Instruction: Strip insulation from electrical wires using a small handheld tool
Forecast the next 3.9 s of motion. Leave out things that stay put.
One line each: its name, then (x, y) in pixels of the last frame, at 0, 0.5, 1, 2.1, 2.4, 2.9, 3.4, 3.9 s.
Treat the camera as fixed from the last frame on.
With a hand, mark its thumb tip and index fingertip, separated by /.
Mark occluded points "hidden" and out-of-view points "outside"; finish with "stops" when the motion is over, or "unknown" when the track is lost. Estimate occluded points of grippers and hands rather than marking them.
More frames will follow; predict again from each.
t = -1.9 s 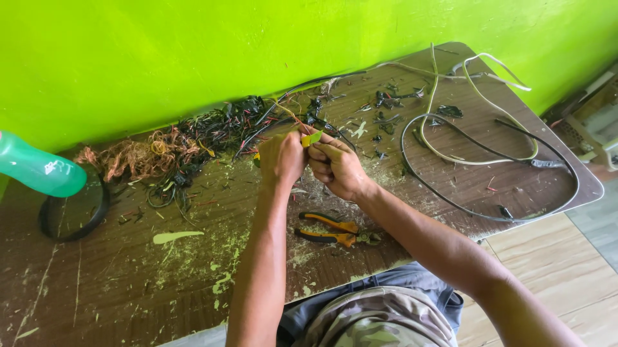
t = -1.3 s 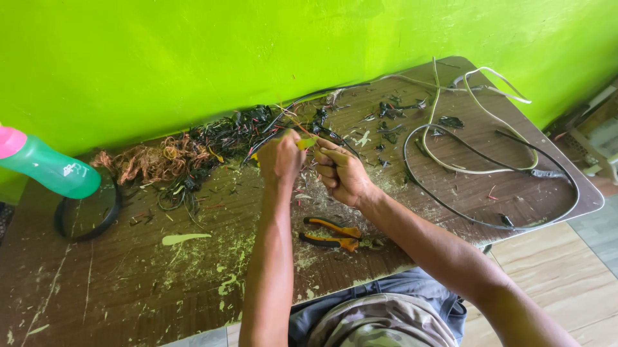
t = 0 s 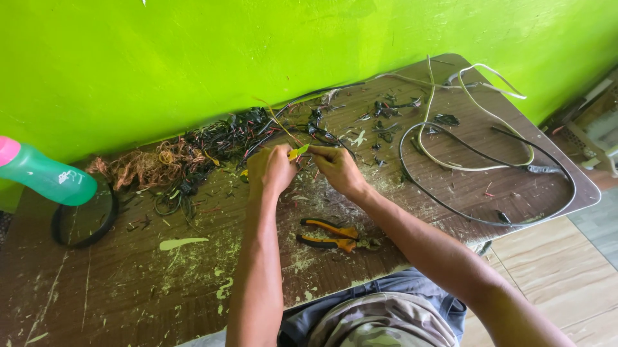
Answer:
yellow utility knife: (293, 155) (303, 153) (277, 149) (293, 148) (279, 143) (281, 140) (288, 146) (296, 149)
thin red insulated wire: (290, 137) (295, 141) (302, 152) (301, 148) (305, 141) (287, 125) (300, 142) (295, 133)
left hand: (284, 163)/(291, 157) (288, 160)/(294, 156) (276, 155)/(275, 160) (287, 149)/(292, 143) (283, 140)/(283, 139) (291, 137)/(290, 143) (298, 143)/(294, 155) (304, 153)/(299, 154)
right hand: (314, 160)/(305, 149) (318, 159)/(309, 159) (320, 156)/(310, 146) (304, 148)/(305, 148) (326, 142)/(312, 145) (311, 160)/(300, 153) (317, 153)/(304, 144) (317, 155)/(305, 141)

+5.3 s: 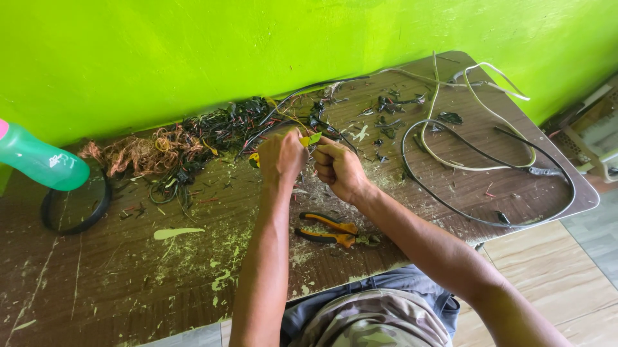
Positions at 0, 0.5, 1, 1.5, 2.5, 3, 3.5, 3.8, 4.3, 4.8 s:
yellow utility knife: (304, 142) (302, 140) (276, 137) (307, 142) (300, 140) (287, 138) (301, 140) (297, 140) (294, 137) (255, 133)
left hand: (289, 138)/(297, 141) (291, 140)/(295, 142) (272, 142)/(278, 140) (295, 143)/(304, 144) (291, 141)/(291, 146) (282, 140)/(287, 139) (291, 137)/(300, 140) (285, 145)/(293, 141) (284, 145)/(289, 140) (257, 140)/(257, 143)
right hand: (320, 150)/(308, 138) (322, 149)/(311, 138) (321, 147)/(307, 131) (319, 147)/(310, 136) (319, 147)/(308, 136) (325, 144)/(312, 126) (318, 150)/(306, 132) (318, 151)/(306, 132) (321, 149)/(310, 135) (326, 142)/(311, 122)

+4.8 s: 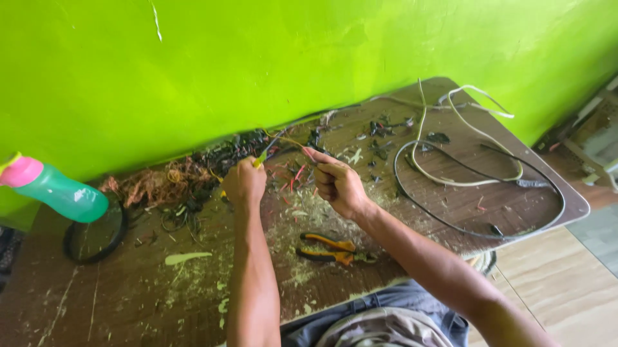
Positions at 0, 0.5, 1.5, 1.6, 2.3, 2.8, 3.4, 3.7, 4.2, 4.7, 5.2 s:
yellow utility knife: (258, 162) (280, 161) (282, 161) (282, 161) (294, 167) (307, 169) (302, 166) (301, 166) (284, 159) stops
thin red insulated wire: (306, 151) (305, 158) (296, 169) (296, 169) (303, 155) (303, 154) (305, 154) (305, 154) (307, 157) (299, 154) (296, 166)
left hand: (259, 168)/(260, 170) (290, 153)/(295, 156) (291, 162)/(290, 174) (291, 163)/(290, 174) (301, 167)/(298, 177) (304, 178)/(300, 172) (284, 164)/(295, 169) (285, 162)/(294, 168) (283, 166)/(284, 168) (287, 150)/(294, 157) (291, 159)/(290, 170)
right hand: (321, 167)/(307, 149) (317, 169)/(305, 160) (308, 186)/(296, 175) (308, 186)/(295, 174) (320, 172)/(308, 159) (318, 173)/(308, 158) (321, 173)/(311, 160) (321, 173)/(312, 161) (319, 171)/(306, 155) (318, 171)/(303, 157) (312, 182)/(298, 172)

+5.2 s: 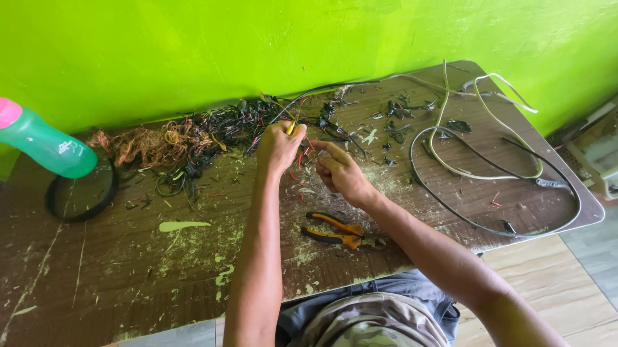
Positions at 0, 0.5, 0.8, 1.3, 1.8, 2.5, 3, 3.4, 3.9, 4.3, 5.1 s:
yellow utility knife: (291, 129) (286, 129) (287, 131) (310, 144) (317, 145) (316, 141) (285, 134) (319, 140) (314, 139) (305, 131) (291, 126)
thin red insulated wire: (307, 140) (300, 138) (304, 138) (310, 131) (313, 129) (317, 125) (323, 120) (316, 126) (318, 129) (325, 132) (312, 138)
left hand: (302, 133)/(299, 144) (299, 131)/(295, 148) (298, 130)/(300, 147) (308, 148)/(308, 150) (304, 152)/(313, 147) (304, 140)/(312, 144) (283, 137)/(286, 139) (312, 142)/(317, 139) (298, 135)/(310, 140) (296, 136)/(302, 135) (304, 127)/(299, 141)
right hand: (324, 159)/(310, 147) (324, 158)/(309, 145) (327, 160)/(316, 143) (330, 150)/(320, 140) (329, 149)/(319, 137) (334, 151)/(322, 133) (341, 143)/(328, 122) (335, 148)/(322, 131) (334, 147)/(322, 130) (335, 147)/(323, 129) (326, 152)/(314, 140)

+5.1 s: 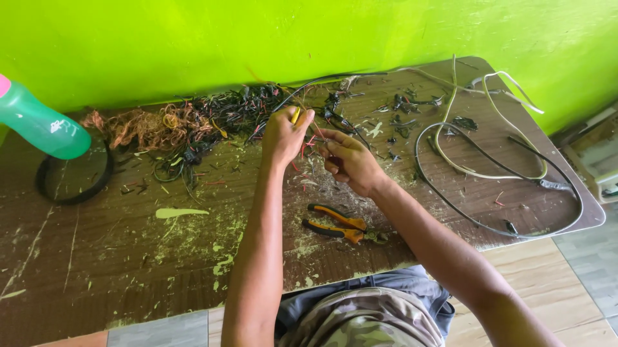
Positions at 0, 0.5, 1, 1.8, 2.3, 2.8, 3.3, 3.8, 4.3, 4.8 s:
yellow utility knife: (295, 116) (293, 118) (302, 126) (325, 137) (321, 132) (286, 123) (319, 134) (302, 123) (317, 133) (323, 133)
thin red insulated wire: (317, 129) (308, 138) (319, 123) (324, 122) (324, 118) (333, 115) (331, 114) (322, 116) stops
left hand: (309, 116)/(303, 131) (302, 127)/(298, 135) (311, 129)/(307, 139) (307, 132)/(316, 136) (309, 132)/(310, 127) (286, 127)/(286, 131) (313, 140)/(317, 135) (309, 128)/(307, 132) (315, 139)/(314, 142) (314, 131)/(319, 138)
right hand: (331, 143)/(318, 131) (322, 151)/(311, 141) (332, 143)/(320, 134) (334, 141)/(326, 137) (336, 139)/(327, 131) (342, 134)/(331, 120) (335, 137)/(330, 116) (332, 136)/(322, 121) (333, 135)/(322, 124) (336, 138)/(326, 127)

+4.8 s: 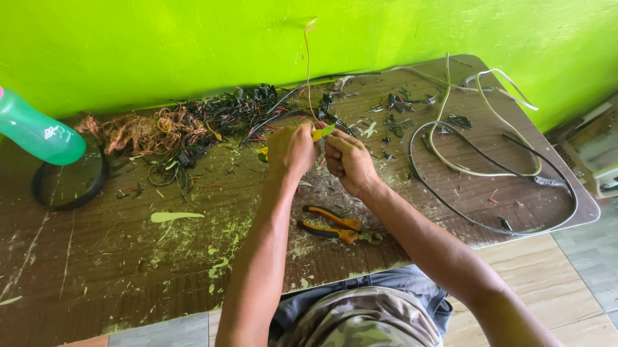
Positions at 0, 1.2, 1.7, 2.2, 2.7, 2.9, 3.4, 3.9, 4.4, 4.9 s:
yellow utility knife: (317, 135) (314, 133) (305, 131) (310, 130) (301, 128) (263, 123) (286, 121) (290, 126) (314, 137) (309, 133)
thin red insulated wire: (314, 115) (309, 113) (306, 115) (306, 110) (306, 116) (320, 111) (303, 131) (305, 120) (311, 119) (311, 117)
left hand: (307, 133)/(313, 140) (296, 127)/(308, 133) (287, 131)/(299, 134) (299, 128)/(301, 135) (290, 134)/(296, 124) (264, 128)/(264, 131) (299, 116)/(299, 130) (298, 129)/(302, 135) (317, 131)/(306, 144) (288, 125)/(299, 128)
right hand: (330, 139)/(320, 129) (329, 139)/(318, 129) (329, 141)/(316, 126) (329, 140)/(318, 126) (330, 140)/(318, 124) (338, 134)/(324, 116) (319, 149)/(304, 134) (327, 142)/(312, 128) stops

